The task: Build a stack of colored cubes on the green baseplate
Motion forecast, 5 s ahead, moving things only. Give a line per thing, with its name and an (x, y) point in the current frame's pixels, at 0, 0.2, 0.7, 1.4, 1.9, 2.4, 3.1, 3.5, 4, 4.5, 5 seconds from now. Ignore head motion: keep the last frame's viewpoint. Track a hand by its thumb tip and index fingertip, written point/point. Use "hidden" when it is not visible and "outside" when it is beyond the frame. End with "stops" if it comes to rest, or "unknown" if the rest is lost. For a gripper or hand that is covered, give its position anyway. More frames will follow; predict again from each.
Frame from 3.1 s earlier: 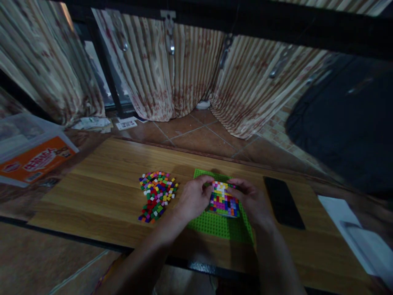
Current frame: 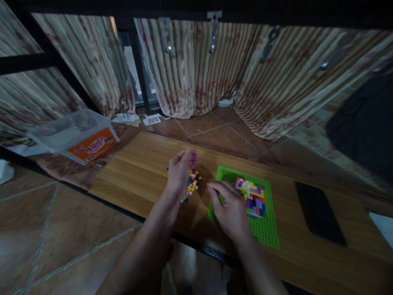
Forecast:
red cube: hidden hidden hidden (197, 176) (220, 173) (233, 177) (231, 176) (232, 176) (233, 178) (234, 178) (241, 179)
yellow cube: (200, 178) (200, 178) (199, 179) (201, 175) (225, 173) (239, 177) (237, 177) (237, 177) (238, 178) (239, 178) (247, 180)
left hand: (193, 150)/(196, 153) (191, 152)/(193, 154) (186, 152)/(189, 153) (202, 167)/(206, 166) (225, 177)/(229, 176) (238, 181)/(241, 180) (236, 179)/(237, 178) (236, 180)/(238, 178) (237, 181)/(238, 180) (238, 181)/(241, 179) (242, 182)/(244, 179)
right hand: (214, 190)/(206, 188) (206, 188)/(200, 189) (203, 185)/(197, 183) (205, 179)/(202, 177) (231, 178)/(225, 172) (263, 181)/(260, 173) (259, 188)/(257, 187) (258, 188)/(260, 185) (257, 188)/(262, 180) (256, 187)/(259, 179) (252, 186)/(248, 178)

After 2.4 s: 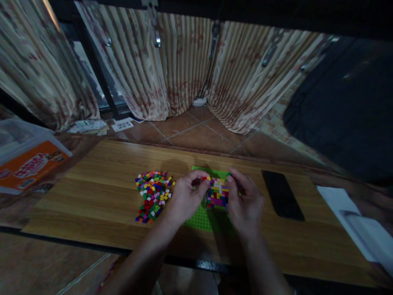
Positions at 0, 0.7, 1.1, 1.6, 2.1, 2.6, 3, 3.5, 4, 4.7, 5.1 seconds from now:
red cube: (203, 179) (203, 178) (203, 178) (205, 179) (205, 179) (211, 179) (213, 181) (215, 182) (208, 177) stops
yellow cube: (208, 179) (207, 178) (208, 178) (209, 179) (210, 179) (216, 180) (217, 181) (231, 179) (243, 178) (232, 184) (232, 184)
left hand: (209, 182)/(211, 181) (207, 180)/(209, 178) (208, 181)/(209, 179) (209, 182)/(211, 180) (209, 181)/(212, 179) (212, 182)/(214, 179) (214, 185)/(219, 183) (214, 185)/(219, 185) (208, 180)/(211, 175) stops
right hand: (230, 179)/(227, 171) (229, 185)/(229, 183) (228, 186)/(230, 182) (228, 186)/(232, 176) (227, 185)/(230, 176) (221, 186)/(217, 177) (220, 185)/(213, 181) (220, 185)/(215, 181) (246, 179)/(241, 176) (232, 186)/(233, 183) (232, 186)/(234, 180)

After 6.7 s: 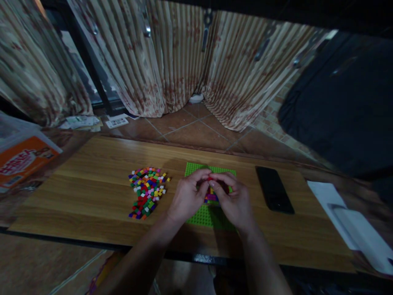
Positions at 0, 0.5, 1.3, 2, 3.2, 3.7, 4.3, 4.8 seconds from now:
red cube: (209, 178) (211, 177) (236, 177) (230, 180) (226, 180) (225, 177) hidden hidden
left hand: (207, 183)/(214, 174) (207, 182)/(214, 172) (205, 178)/(208, 171) (203, 179)/(206, 173) (203, 180)/(207, 174) (203, 176)/(205, 173) (205, 174)/(207, 175) (206, 170)/(206, 179)
right hand: (212, 182)/(207, 178) (214, 181)/(209, 179) (238, 179)/(237, 177) (231, 182)/(230, 181) (227, 181)/(225, 177) (227, 173)/(221, 176) (226, 174)/(220, 177) (225, 170)/(217, 180)

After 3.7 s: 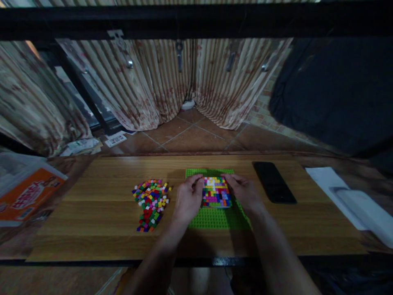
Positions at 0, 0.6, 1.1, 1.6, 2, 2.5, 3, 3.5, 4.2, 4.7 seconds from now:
left hand: (202, 181)/(204, 177) (204, 179)/(207, 179) (204, 175)/(206, 183) (207, 176)/(206, 184) (202, 176)/(205, 184) (141, 184)/(143, 181) (144, 189)/(148, 188) (152, 183)/(150, 184) (207, 186)/(207, 183) (204, 184)/(205, 182)
right hand: (224, 175)/(220, 178) (223, 175)/(219, 179) (222, 172)/(217, 182) (221, 173)/(216, 180) (222, 174)/(218, 183) (223, 174)/(220, 185) (223, 175)/(220, 184) (230, 169)/(224, 176) (209, 181)/(203, 181) (208, 181)/(203, 183)

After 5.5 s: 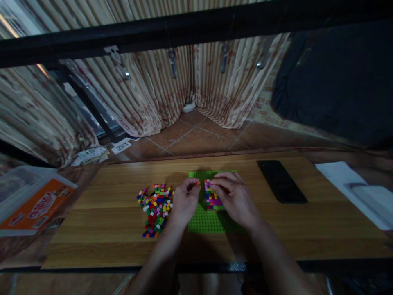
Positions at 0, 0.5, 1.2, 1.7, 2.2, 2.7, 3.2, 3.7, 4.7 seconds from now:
orange cube: (199, 184) hidden hidden (199, 185) (205, 182) (206, 182) (213, 186) stops

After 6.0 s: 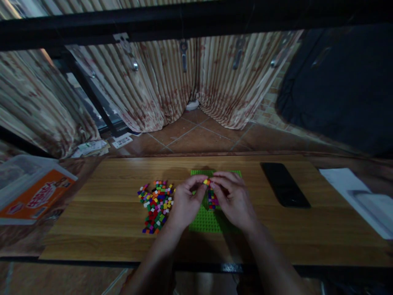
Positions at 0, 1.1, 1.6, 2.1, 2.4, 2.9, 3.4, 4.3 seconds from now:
yellow cube: (206, 181) (201, 180) (202, 181) (202, 181) (202, 181) (202, 181) (209, 184) (221, 180)
orange cube: (209, 182) (218, 184) stops
right hand: (213, 185)/(208, 182) (221, 185)/(219, 185) (217, 185)/(216, 187) (220, 184)/(216, 185) (224, 187)/(214, 187) (225, 186)/(213, 187) (213, 185)/(208, 182) (225, 181)/(220, 181)

